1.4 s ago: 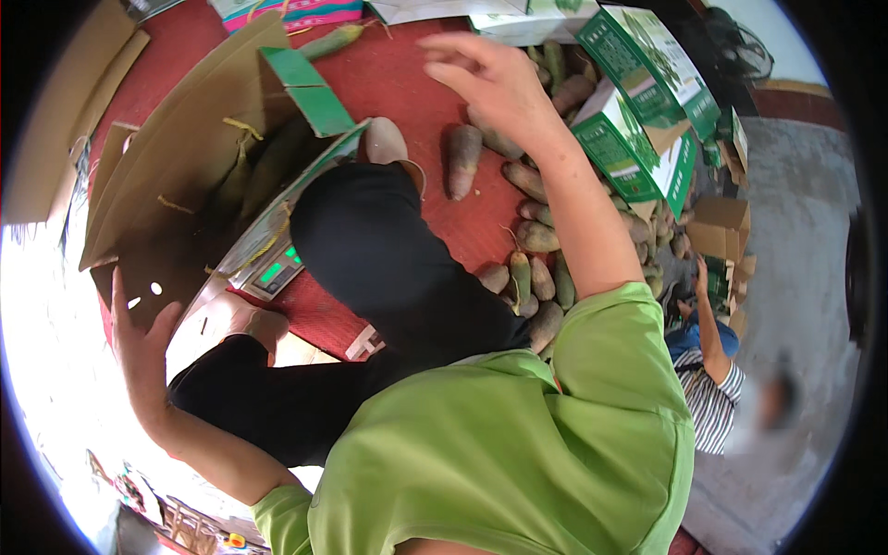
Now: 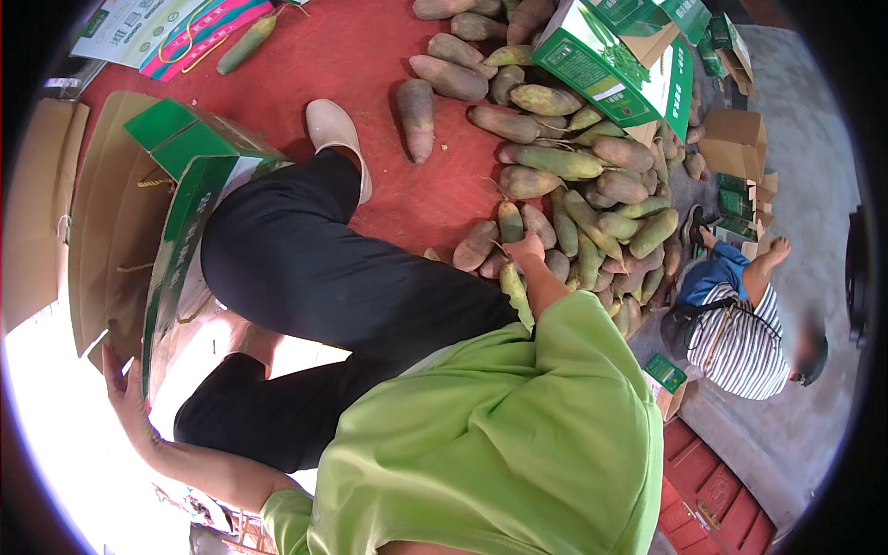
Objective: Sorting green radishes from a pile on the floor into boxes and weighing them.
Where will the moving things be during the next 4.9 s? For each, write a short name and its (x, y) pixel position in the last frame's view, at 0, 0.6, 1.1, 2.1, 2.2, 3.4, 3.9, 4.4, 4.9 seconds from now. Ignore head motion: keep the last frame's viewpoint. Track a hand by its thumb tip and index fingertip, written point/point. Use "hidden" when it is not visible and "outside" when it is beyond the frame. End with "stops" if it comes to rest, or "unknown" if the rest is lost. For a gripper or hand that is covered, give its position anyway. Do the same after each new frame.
green radish with a tan tip: (511, 222) (426, 140) (62, 337) hidden hidden hidden hidden hidden hidden
thick green radish: (552, 162) (552, 162) (552, 162) (552, 162) (552, 162) (561, 170) (478, 81) hidden hidden
left hand: (131, 358)/(108, 345) (162, 374)/(106, 346) (171, 366)/(106, 344) (126, 362)/(101, 340) (125, 363)/(100, 342) (159, 371)/(112, 333) (171, 369)/(110, 341) (171, 361)/(111, 338) (161, 364)/(114, 334)
right hand: (505, 247)/(525, 238) (462, 171)/(459, 145) (133, 283)/(120, 223) (478, 222)/(480, 220) (486, 218)/(488, 215) (543, 182)/(537, 155) (495, 84)/(510, 45) unknown

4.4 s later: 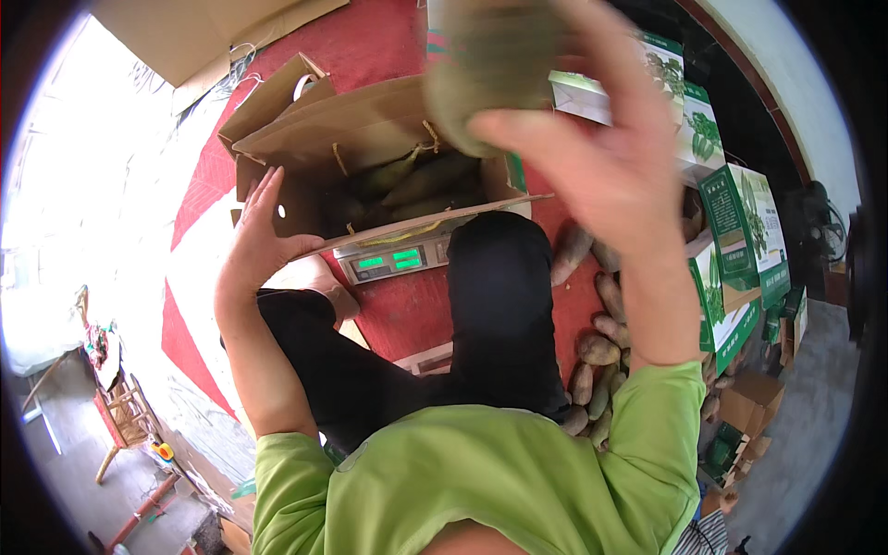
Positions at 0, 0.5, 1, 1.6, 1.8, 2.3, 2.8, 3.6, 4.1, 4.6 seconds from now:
long yellow-green radish: (548, 417) (548, 417) (548, 417) (567, 384) (572, 373) (586, 346) (643, 113) (421, 172) stops
left hand: (314, 246)/(279, 170) (299, 238)/(281, 171) (272, 194)/(264, 160) (283, 207)/(273, 163) (298, 237)/(277, 168) (318, 252)/(279, 166) (322, 239)/(278, 161) (294, 192)/(267, 153) (263, 161)/(258, 141) (231, 167)/(229, 150)
right hand: (505, 120)/(526, 8) (559, 165)/(555, 137) (574, 350)/(578, 347) (548, 394)/(549, 396) (561, 390)/(556, 392) (620, 321)/(610, 323) (771, 115)/(744, 90) (604, 111)/(589, 105) (554, 345)/(557, 345) (527, 336)/(524, 337)

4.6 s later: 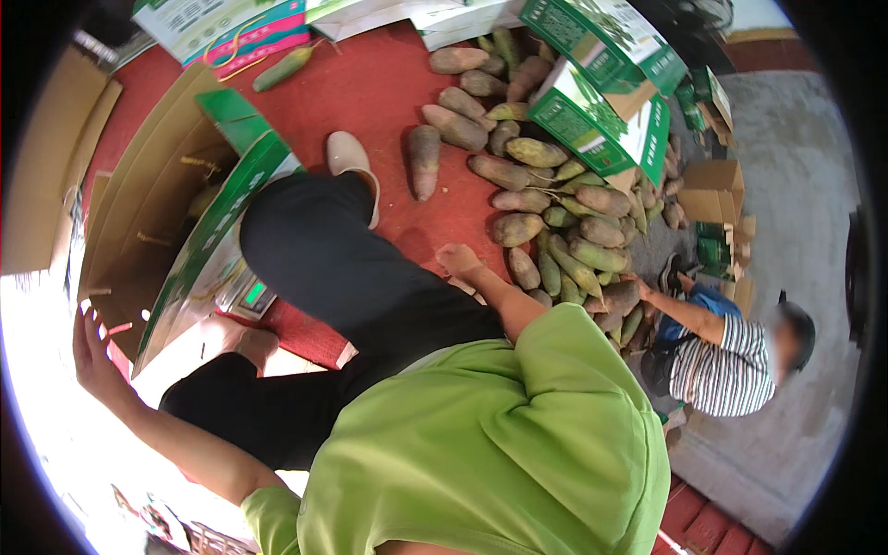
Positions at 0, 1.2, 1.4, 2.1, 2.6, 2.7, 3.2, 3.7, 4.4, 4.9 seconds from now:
open green-and-white carton with yellow rope handles: (187, 215) (187, 215) (187, 215) (187, 215) (187, 215) (187, 215) (187, 215) (187, 215) (185, 219) (135, 275)
left hand: (88, 323)/(82, 310) (69, 327)/(68, 318) (67, 329)/(66, 321) (67, 342)/(61, 332) (73, 335)/(67, 321) (73, 335)/(67, 321) (68, 338)/(64, 327) (99, 329)/(89, 313) (192, 283)/(188, 270) (144, 352)/(139, 352)
right hand: (439, 259)/(437, 261) (483, 272)/(483, 275) (497, 281)/(499, 280) (474, 268)/(475, 261) (472, 275)/(472, 274) (469, 274)/(469, 275) (462, 268)/(463, 263) (361, 77)/(368, 80) (192, 92)/(188, 88) (76, 183)/(74, 176)

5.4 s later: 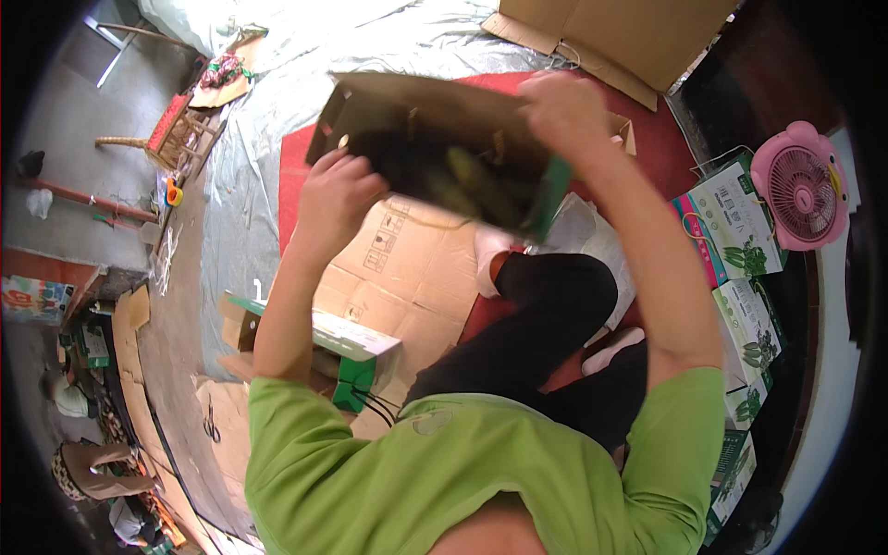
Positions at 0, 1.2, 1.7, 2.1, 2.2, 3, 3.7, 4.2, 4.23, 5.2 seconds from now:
green-and-white printed radish gift carton: (716, 488) (716, 488) (716, 488) (720, 486) (722, 486) (712, 470) (706, 461) (735, 444) (741, 442) (635, 245)
left hand: (382, 194)/(378, 195) (461, 226)/(468, 218) (637, 317)/(645, 320) (611, 297)/(615, 298) (607, 292)/(612, 293) (605, 291)/(608, 291) (609, 295)/(612, 294) (629, 291)/(634, 291) (629, 291)/(634, 291) (578, 294)/(601, 269)
right hand: (538, 108)/(535, 103) (702, 246)/(695, 241) (655, 467)/(653, 464) (679, 527)/(675, 523) (690, 530)/(687, 527) (706, 497)/(696, 508) (716, 479)/(716, 477) (753, 475)/(754, 466) (757, 469)/(758, 461) (636, 283)/(633, 283)

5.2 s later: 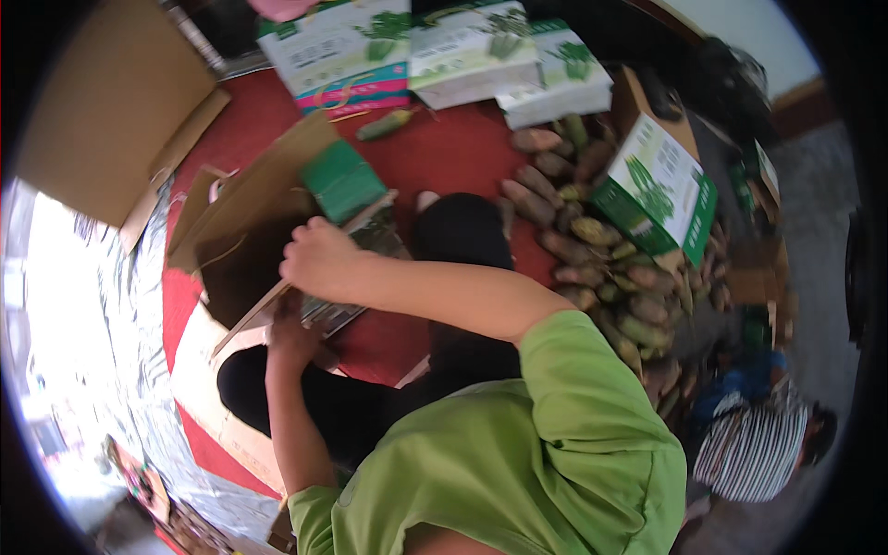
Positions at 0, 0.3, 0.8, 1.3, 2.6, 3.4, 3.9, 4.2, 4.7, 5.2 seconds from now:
green-and-white printed radish gift carton: (291, 229) (293, 221) (280, 228) (276, 229) (283, 231) (290, 248) (288, 228) stops
small pinkish-brown radish: hidden hidden (575, 336) (575, 336) (559, 329) (303, 154) hidden hidden hidden hidden
left hand: (319, 322)/(301, 287) (273, 300)/(256, 272) (252, 284)/(250, 270) (245, 289)/(241, 282) (251, 307)/(256, 290) (270, 303)/(276, 289) (269, 295)/(274, 282) (264, 295)/(268, 282) (264, 291)/(266, 279) (266, 307)/(269, 284)
right hand: (302, 275)/(305, 273) (302, 259)/(304, 254) (582, 290)/(581, 282) (546, 354)/(543, 348) (552, 339)/(558, 324) (345, 167)/(327, 118) (300, 253)/(288, 242) (306, 177)/(297, 156) (523, 299)/(518, 291) (490, 340)/(485, 333)

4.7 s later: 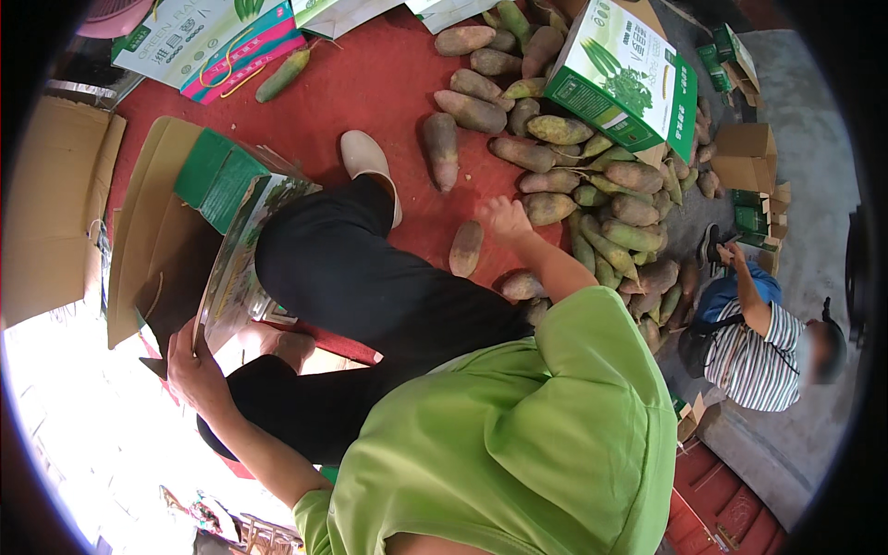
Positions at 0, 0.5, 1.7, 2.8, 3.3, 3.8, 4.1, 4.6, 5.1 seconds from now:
white-and-green carton with radish picture: (624, 80) (624, 80) (624, 80) (624, 80) (624, 80) (628, 72) (636, 60) outside outside
stubby reddish-brown radish: (466, 248) (468, 234) (151, 275) hidden hidden hidden hidden hidden hidden
left hand: (197, 333)/(194, 319) (206, 348)/(198, 324) (214, 329)/(214, 322) (200, 332)/(197, 318) (194, 338)/(190, 321) (197, 343)/(192, 326) (199, 346)/(193, 328) (201, 347)/(194, 328) (202, 357)/(197, 333)
right hand: (488, 222)/(482, 212) (463, 273)/(455, 267) (184, 280)/(143, 254) (460, 153)/(460, 141) (607, 146)/(621, 143) (615, 130)/(625, 136) (638, 102)/(648, 106) (636, 48)/(649, 40) outside

